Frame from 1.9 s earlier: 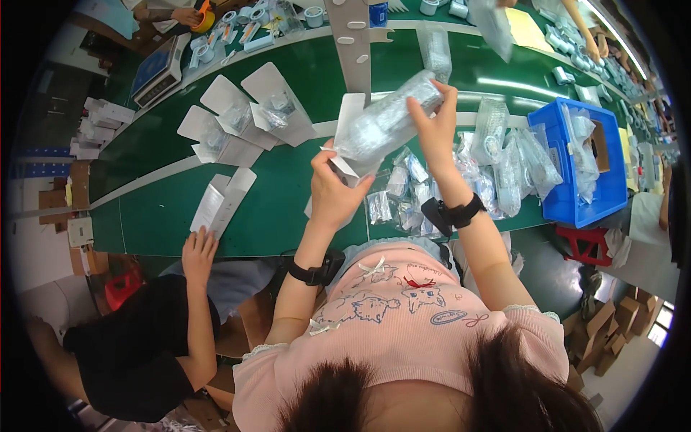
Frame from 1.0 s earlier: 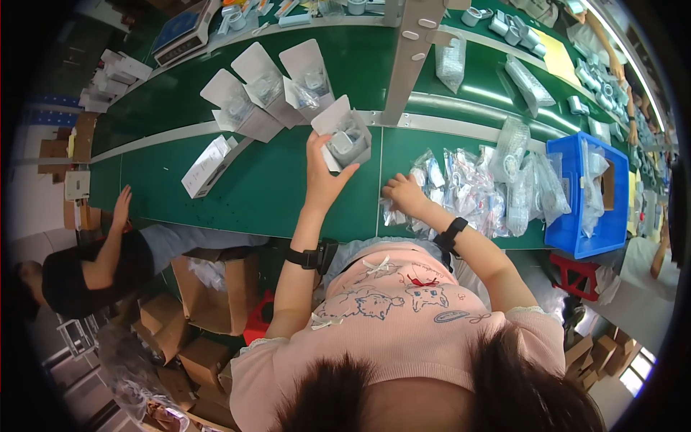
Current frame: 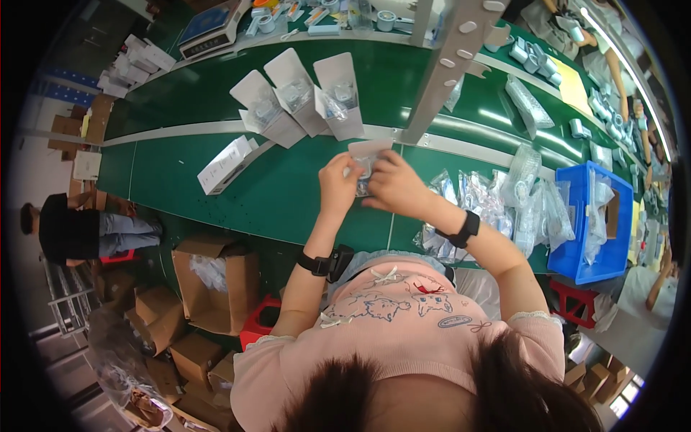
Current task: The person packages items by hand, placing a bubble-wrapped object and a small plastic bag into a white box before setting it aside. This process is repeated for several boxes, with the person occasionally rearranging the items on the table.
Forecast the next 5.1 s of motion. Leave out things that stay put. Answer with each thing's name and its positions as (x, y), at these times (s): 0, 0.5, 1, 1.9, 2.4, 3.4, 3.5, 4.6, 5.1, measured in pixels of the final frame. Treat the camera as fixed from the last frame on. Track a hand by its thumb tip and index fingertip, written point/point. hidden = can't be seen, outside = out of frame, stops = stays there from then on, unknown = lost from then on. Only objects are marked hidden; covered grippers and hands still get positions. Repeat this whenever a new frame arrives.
white cardboard box: (368, 164) (345, 139) stops
white cardboard box: (229, 165) (228, 166) (262, 201) (438, 206) (435, 191) (427, 159) (424, 160) (386, 165) (384, 176)
bubble-wrapped handheld fan: (455, 92) (455, 92) (416, 65) (490, 269) (591, 270) (482, 176) (462, 170) hidden hidden
left hand: (359, 169)/(352, 167) (240, 163)/(221, 153) (267, 209)/(245, 179) (406, 230)/(422, 168) (433, 218)/(432, 161) (433, 192)/(405, 157) (427, 192)/(402, 159) (376, 172)/(366, 175) (352, 176)/(314, 161)
right hand: (378, 204)/(371, 186) (467, 106)/(473, 99) (429, 74)/(448, 59) (451, 191)/(450, 159) (530, 174)/(517, 155) (456, 183)/(468, 156) (458, 182)/(470, 157) (395, 204)/(391, 186) (391, 204)/(396, 155)

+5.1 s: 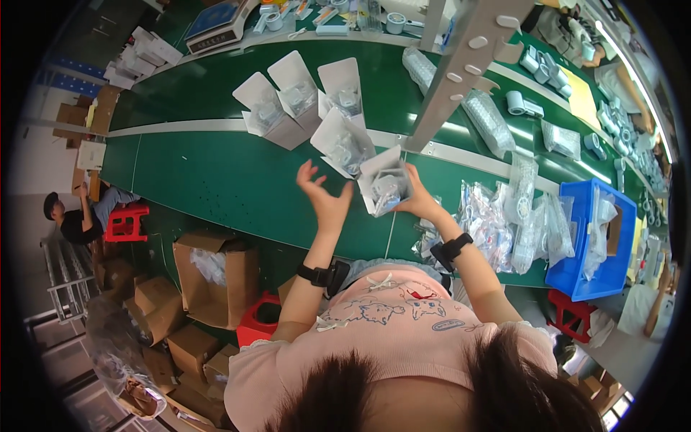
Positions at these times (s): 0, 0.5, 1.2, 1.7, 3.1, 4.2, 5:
white cardboard box: (342, 144) (247, 176) (223, 116) stops
white cardboard box: (384, 181) (389, 176) (305, 164) stops
bubble-wrapped handheld fan: (419, 70) (419, 70) (419, 70) (419, 70) (356, 63) (414, 8) (513, 215)
bunch of bubble-wrapped fans: (488, 122) (488, 122) (488, 122) (458, 116) (481, 107) (539, 118) (558, 228)
left hand: (351, 180)/(314, 164) (269, 200)/(240, 175) (222, 160)/(202, 148) (382, 199)/(388, 192) (353, 69)/(341, 58) outside (502, 255)/(516, 236)
right hand: (391, 209)/(398, 160) (382, 208)/(393, 166) (441, 147)/(445, 136) (463, 143)/(473, 121) (506, 116)/(499, 103) (551, 163)/(553, 137) (548, 245)/(569, 230)

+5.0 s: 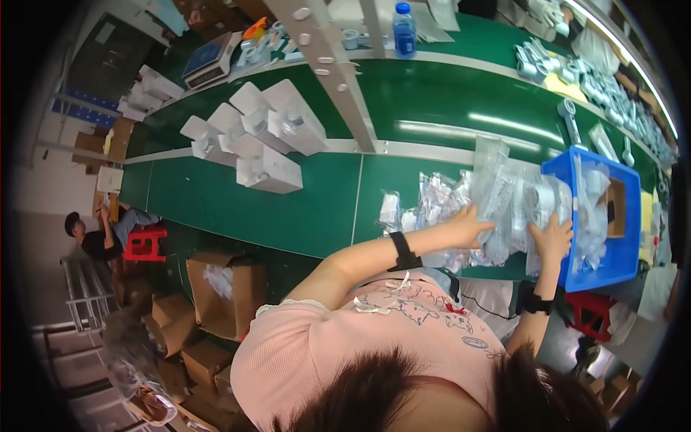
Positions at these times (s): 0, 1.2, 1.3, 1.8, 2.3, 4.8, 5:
white cardboard box: (211, 143) (211, 143) (211, 143) (211, 143) (195, 124) hidden hidden
white cardboard box: (234, 130) (218, 118) (218, 109) (200, 89) (200, 89) hidden hidden
white cardboard box: (295, 117) (303, 105) (305, 96) (272, 85) (272, 85) hidden hidden
left hand: (474, 245)/(489, 224) (230, 105)/(231, 98) (231, 94)/(233, 88) (211, 103)/(208, 83) (187, 116)/(188, 108) unknown
right hand: (531, 230)/(555, 211) (309, 80)/(302, 70) (310, 70)/(303, 62) (262, 67)/(252, 56) (268, 103)/(264, 98) (501, 243)/(507, 221) (542, 229)/(546, 214)

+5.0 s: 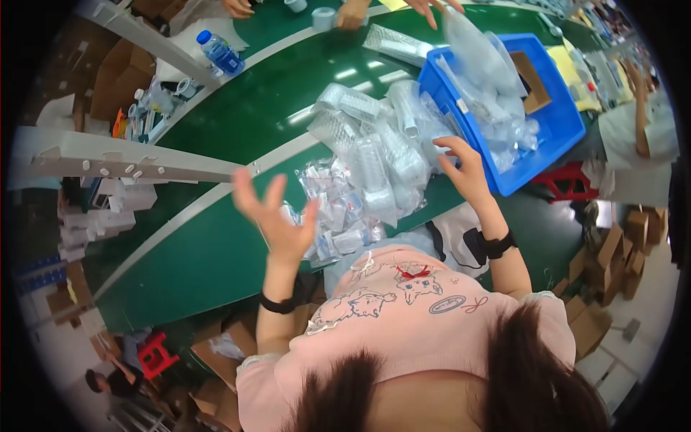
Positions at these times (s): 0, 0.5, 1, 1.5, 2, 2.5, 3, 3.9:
bubble-wrapped handheld fan: (410, 111) (414, 125) (410, 109) (520, 136) (524, 132) (524, 132) hidden hidden
bubble-wrapped handheld fan: (351, 105) (351, 105) (331, 109) (478, 118) (510, 132) hidden hidden hidden
bubble-wrapped handheld fan: (399, 46) (399, 46) (399, 46) (399, 46) (399, 46) (347, 67) (514, 69) (499, 132)
left hand: (307, 209)/(270, 185) (332, 230)/(312, 196) (336, 114)/(343, 97) (470, 115)/(492, 119) (487, 131)/(512, 130) (337, 72)/(355, 56) (486, 134)/(485, 88) (369, 224)/(350, 186)
right hand: (435, 161)/(430, 143) (396, 114)/(397, 89) (422, 105)/(418, 68) (522, 152)/(546, 128) (528, 158)/(530, 136) (456, 116)/(441, 92) (483, 113)/(487, 87) (443, 172)/(444, 146)

